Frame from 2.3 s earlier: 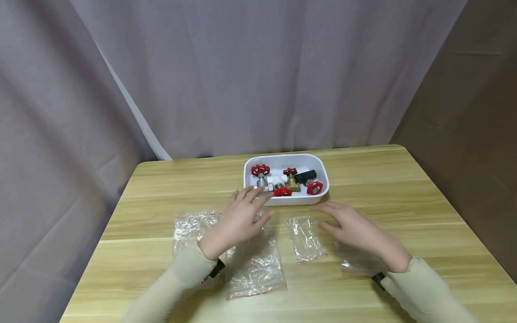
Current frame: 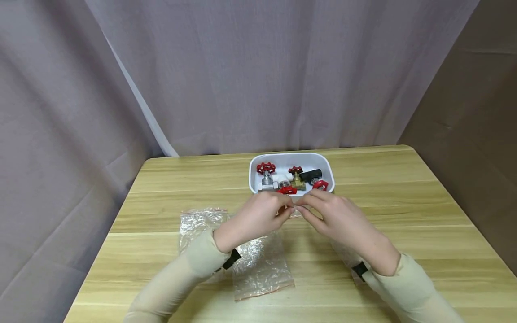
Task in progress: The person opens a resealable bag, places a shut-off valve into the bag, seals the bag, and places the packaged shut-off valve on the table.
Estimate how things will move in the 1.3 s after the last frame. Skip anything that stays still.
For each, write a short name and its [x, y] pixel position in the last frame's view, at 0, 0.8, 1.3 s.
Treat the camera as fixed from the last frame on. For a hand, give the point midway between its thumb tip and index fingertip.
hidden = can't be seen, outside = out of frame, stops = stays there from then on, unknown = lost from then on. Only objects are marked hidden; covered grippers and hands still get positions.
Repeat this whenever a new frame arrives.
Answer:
small clear resealable bag: [296, 212] [285, 212] [273, 207]
left hand: [303, 209] [293, 206] [278, 191]
right hand: [306, 207] [296, 214] [288, 221]

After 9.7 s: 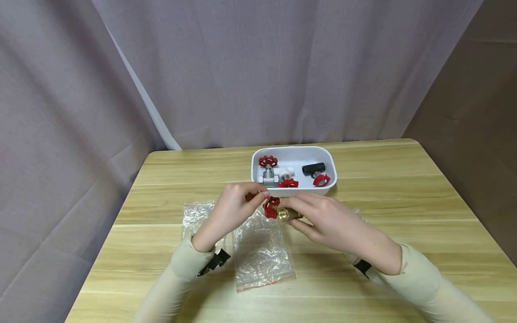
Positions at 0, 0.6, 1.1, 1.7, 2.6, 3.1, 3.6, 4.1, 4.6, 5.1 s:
small clear resealable bag: [274, 214] [277, 214] [281, 218] [282, 217] [284, 216] [284, 218] [291, 222] [290, 225] [302, 232] [303, 232]
brass shut-off valve with red handwheel: [282, 212] [286, 211] [285, 214] [285, 216] [286, 214] [284, 219] [292, 224] [290, 227] [302, 234] [302, 235]
left hand: [277, 193] [285, 199] [290, 202] [292, 204] [293, 201] [295, 206] [299, 210] [299, 213] [310, 220] [311, 220]
right hand: [291, 213] [294, 211] [290, 213] [288, 215] [295, 211] [301, 216] [312, 211] [318, 217] [327, 223] [327, 226]

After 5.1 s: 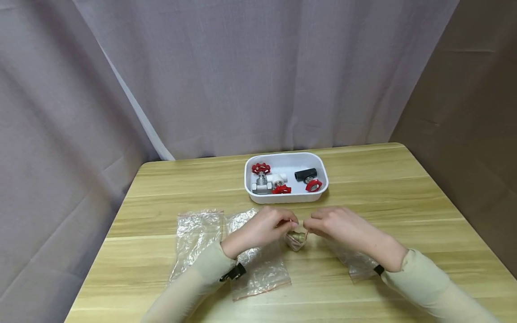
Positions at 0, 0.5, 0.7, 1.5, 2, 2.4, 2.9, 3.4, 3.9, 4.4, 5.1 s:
left hand: [305, 224] [305, 223] [306, 224] [295, 236] [293, 237] [295, 233] [294, 233] [291, 234] [289, 232] [294, 223] [291, 228]

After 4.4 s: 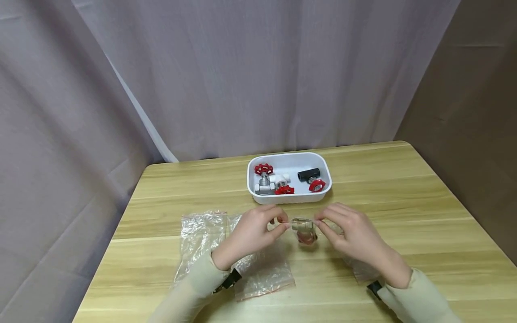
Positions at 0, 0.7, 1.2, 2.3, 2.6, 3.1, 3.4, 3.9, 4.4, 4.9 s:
small clear resealable bag: [304, 231] [302, 235] [305, 240] [301, 243] [302, 243] stops
brass shut-off valve with red handwheel: [305, 232] [302, 238] [305, 242] [301, 245] [302, 245] stops
left hand: [297, 224] [294, 229] [300, 234] [304, 234] [306, 236] [305, 233] [303, 232] [300, 233] [299, 231] [305, 231]
right hand: [323, 222] [324, 225] [326, 228] [308, 234] [308, 235] [309, 232] [309, 233] [316, 232] [321, 231] [326, 235]

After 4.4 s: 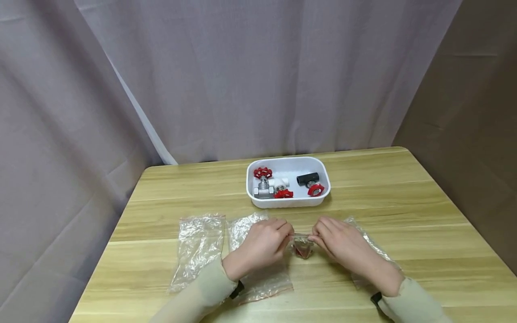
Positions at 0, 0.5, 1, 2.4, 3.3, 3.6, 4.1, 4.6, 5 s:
small clear resealable bag: [302, 246] [303, 246] [309, 250] [302, 249] [301, 246] [299, 247] [301, 240] [298, 221] [298, 223]
brass shut-off valve with red handwheel: [302, 248] [303, 247] [308, 252] [302, 251] [301, 248] [299, 248] [301, 241] [298, 222] [299, 224]
left hand: [298, 235] [304, 235] [318, 239] [301, 242] [297, 244] [295, 245] [299, 238] [297, 216] [282, 229]
right hand: [319, 235] [324, 239] [322, 243] [322, 243] [306, 244] [305, 244] [307, 237] [306, 215] [308, 215]

